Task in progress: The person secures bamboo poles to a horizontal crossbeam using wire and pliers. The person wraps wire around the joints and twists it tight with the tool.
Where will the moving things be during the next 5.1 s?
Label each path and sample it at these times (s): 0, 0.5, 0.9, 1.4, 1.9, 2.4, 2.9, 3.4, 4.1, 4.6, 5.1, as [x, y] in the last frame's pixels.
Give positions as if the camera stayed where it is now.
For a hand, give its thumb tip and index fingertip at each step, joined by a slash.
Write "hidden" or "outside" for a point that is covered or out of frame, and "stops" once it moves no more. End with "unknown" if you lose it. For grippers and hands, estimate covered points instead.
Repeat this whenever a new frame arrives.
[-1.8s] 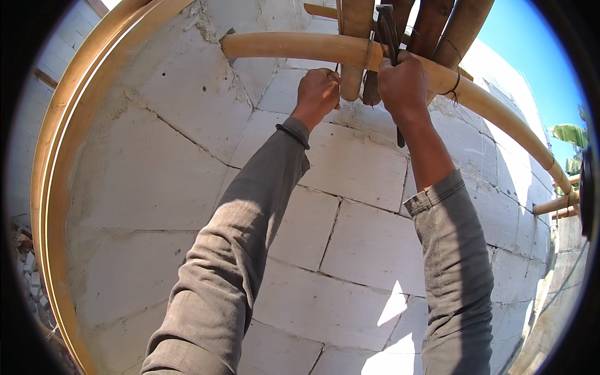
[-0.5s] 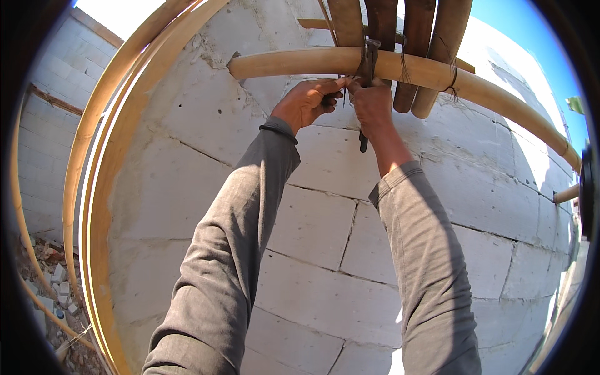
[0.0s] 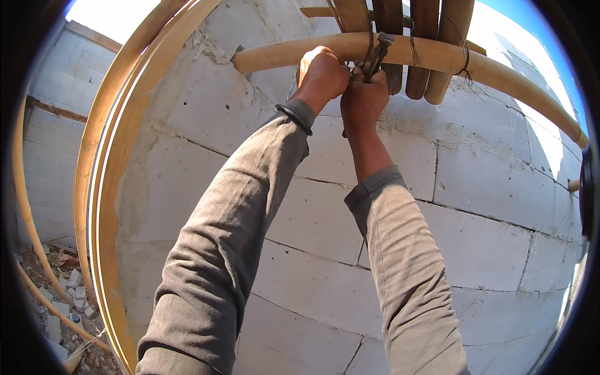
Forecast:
black metal pliers: [368, 75] [351, 73] [353, 85] [354, 91] [354, 98] [344, 197] [333, 302] [315, 365] [339, 127] [336, 114] [350, 118]
thin dark tie wire: [364, 58] [354, 49] [354, 58] [356, 56] [354, 56] [347, 44] [347, 55] [352, 55] [350, 56] [357, 53] [365, 51]
left hand: [347, 68]/[335, 71] [345, 68]/[337, 68] [353, 72]/[344, 71] [352, 73]/[349, 72] [346, 71]/[335, 70] [334, 61]/[337, 60] [332, 62]/[322, 64] [343, 71]/[333, 69] [334, 72]/[332, 67] [341, 68]/[335, 64] [367, 83]/[356, 93]
right hand: [357, 71]/[359, 72] [341, 69]/[340, 65] [342, 79]/[337, 75] [341, 87]/[335, 80] [351, 93]/[349, 82] [343, 181]/[333, 176] [329, 302]/[322, 293] [312, 361]/[300, 363] [332, 136]/[334, 134] [329, 116]/[328, 119] [344, 100]/[335, 105]

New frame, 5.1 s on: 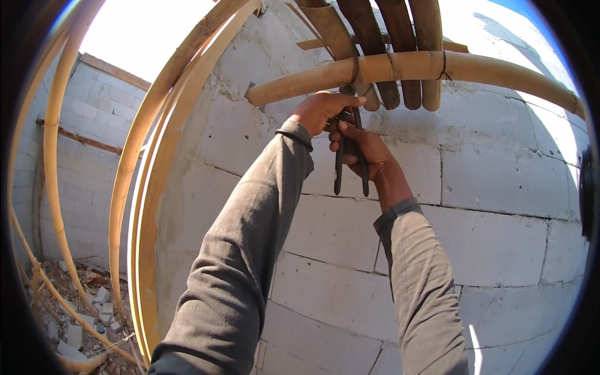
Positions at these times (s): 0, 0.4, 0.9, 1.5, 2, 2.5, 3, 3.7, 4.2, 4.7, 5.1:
black metal pliers: [350, 136] [358, 132] [342, 135] [350, 139] [390, 119] [366, 138] [373, 127] [396, 113] [368, 139] [359, 139] [369, 132]
left hand: [360, 103]/[354, 113] [365, 105]/[362, 112] [364, 104]/[350, 116] [369, 108]/[365, 114] [382, 98]/[382, 102] [378, 107]/[369, 118] [379, 100]/[371, 110] [391, 91]/[392, 102] [385, 106]/[371, 123] [378, 105]/[365, 115] [381, 99]/[376, 113]
right hand: [342, 121]/[335, 126] [352, 168]/[379, 136] [331, 154]/[325, 141] [339, 157]/[353, 142] [413, 141]/[408, 110] [367, 164]/[354, 143] [368, 169]/[390, 127] [425, 136]/[409, 105] [364, 164]/[356, 145] [356, 155]/[341, 150] [360, 173]/[387, 126]

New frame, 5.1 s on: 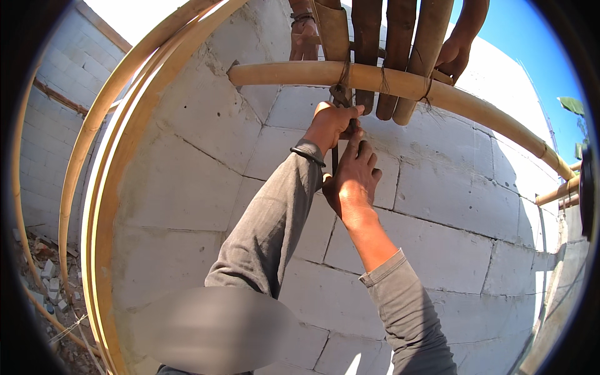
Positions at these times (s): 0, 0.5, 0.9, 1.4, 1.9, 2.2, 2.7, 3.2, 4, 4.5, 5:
black metal pliers: [344, 134] [367, 124] [377, 122] [344, 140] [345, 130] [347, 134] [346, 130] [341, 129] [365, 118] [342, 135] [343, 131]
left hand: [362, 106]/[354, 118] [370, 102]/[365, 110] [374, 97]/[368, 105] [351, 112]/[334, 113] [350, 109]/[343, 120] [352, 108]/[348, 120] [347, 101]/[348, 115] [342, 97]/[345, 112] [351, 97]/[360, 112] [358, 104]/[346, 121] [353, 103]/[344, 121]
right hand: [328, 170]/[364, 132] [380, 163]/[380, 118] [399, 155]/[387, 112] [339, 172]/[344, 135] [346, 163]/[365, 137] [341, 166]/[366, 140] [334, 162]/[365, 134] [329, 161]/[360, 125] [381, 141]/[379, 112] [341, 155]/[334, 139] [332, 171]/[365, 130]

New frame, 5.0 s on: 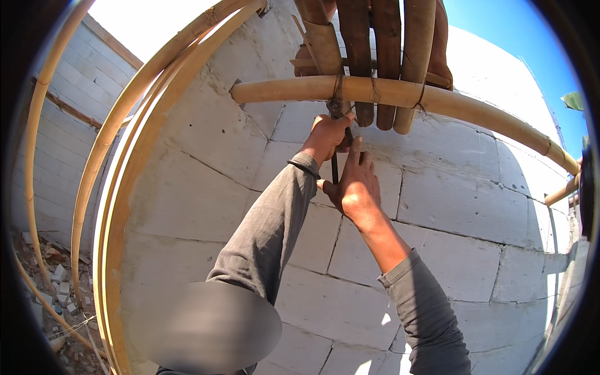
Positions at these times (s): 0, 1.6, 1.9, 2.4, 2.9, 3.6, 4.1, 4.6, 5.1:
black metal pliers: [341, 142] [373, 134] [372, 134] [343, 150] [332, 151] [352, 140] [371, 127] [372, 122] [344, 153]
left hand: [351, 114]/[343, 133] [365, 105]/[365, 115] [365, 109]/[355, 116] [355, 116]/[349, 129] [357, 116]/[343, 123] [362, 114]/[358, 123] [367, 102]/[356, 102] [372, 102]/[355, 108] [345, 124]/[331, 116]
right hand: [332, 182]/[363, 140] [396, 157]/[386, 124] [389, 162]/[381, 128] [338, 181]/[335, 155] [321, 166]/[307, 165] [342, 169]/[362, 128] [382, 151]/[379, 125] [391, 143]/[380, 113] [335, 162]/[333, 149]

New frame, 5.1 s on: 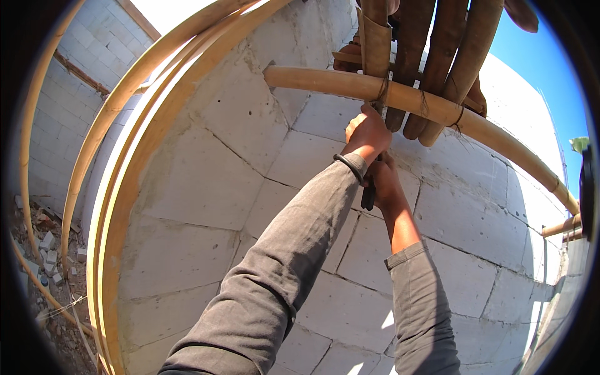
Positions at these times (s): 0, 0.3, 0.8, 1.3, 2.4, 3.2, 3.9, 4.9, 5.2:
black metal pliers: [373, 157] [378, 156] [364, 192] outside hidden [510, 180] [470, 85] [450, 131] [443, 129]
thin dark tie wire: [382, 92] [383, 94] [377, 98] [357, 87] [376, 94] [377, 99] [381, 100] [386, 95] [386, 95]
thin dark tie wire: [424, 102] [424, 102] [424, 102] [424, 102] hidden hidden hidden [448, 113] [452, 115]
left hand: [379, 129]/[365, 118] [385, 126]/[365, 122] [355, 109]/[350, 110] [350, 111]/[346, 115] [381, 131]/[373, 129] [405, 151]/[394, 143] [406, 140]/[404, 137] [424, 109]/[428, 112] [430, 106]/[428, 107]
right hand: [365, 165]/[363, 151] [370, 162]/[372, 155] [354, 217]/[366, 197] outside outside [497, 188]/[486, 182] [460, 84]/[465, 89] [437, 134]/[434, 125] [435, 135]/[435, 131]

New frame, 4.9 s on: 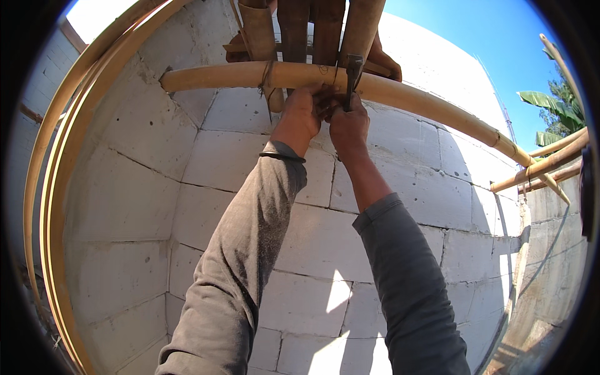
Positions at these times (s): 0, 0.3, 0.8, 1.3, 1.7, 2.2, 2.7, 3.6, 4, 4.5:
black metal pliers: [350, 98] [342, 99] [336, 77] [339, 77] [326, 96] [339, 101] [343, 165] [338, 131] [339, 133] [334, 141]
thin dark tie wire: [333, 79] [325, 80] [312, 76] [311, 79] [307, 76] [317, 79] [311, 73] [316, 77] [321, 72] [321, 80]
left hand: [317, 81]/[324, 83] [324, 77]/[324, 79] [323, 80]/[322, 83] [322, 86]/[322, 85] [313, 81]/[317, 82] [329, 85]/[330, 88] [320, 94]/[311, 90] [314, 95]/[306, 95] [336, 92]/[333, 96] [343, 102]/[339, 106]
right hand: [334, 105]/[331, 96] [332, 106]/[333, 102] [335, 92]/[340, 88] [334, 96]/[344, 87] [318, 105]/[326, 101] [331, 104]/[327, 104] [336, 157]/[334, 170] [332, 129]/[332, 134] [325, 119]/[323, 129] [327, 157]/[330, 150]

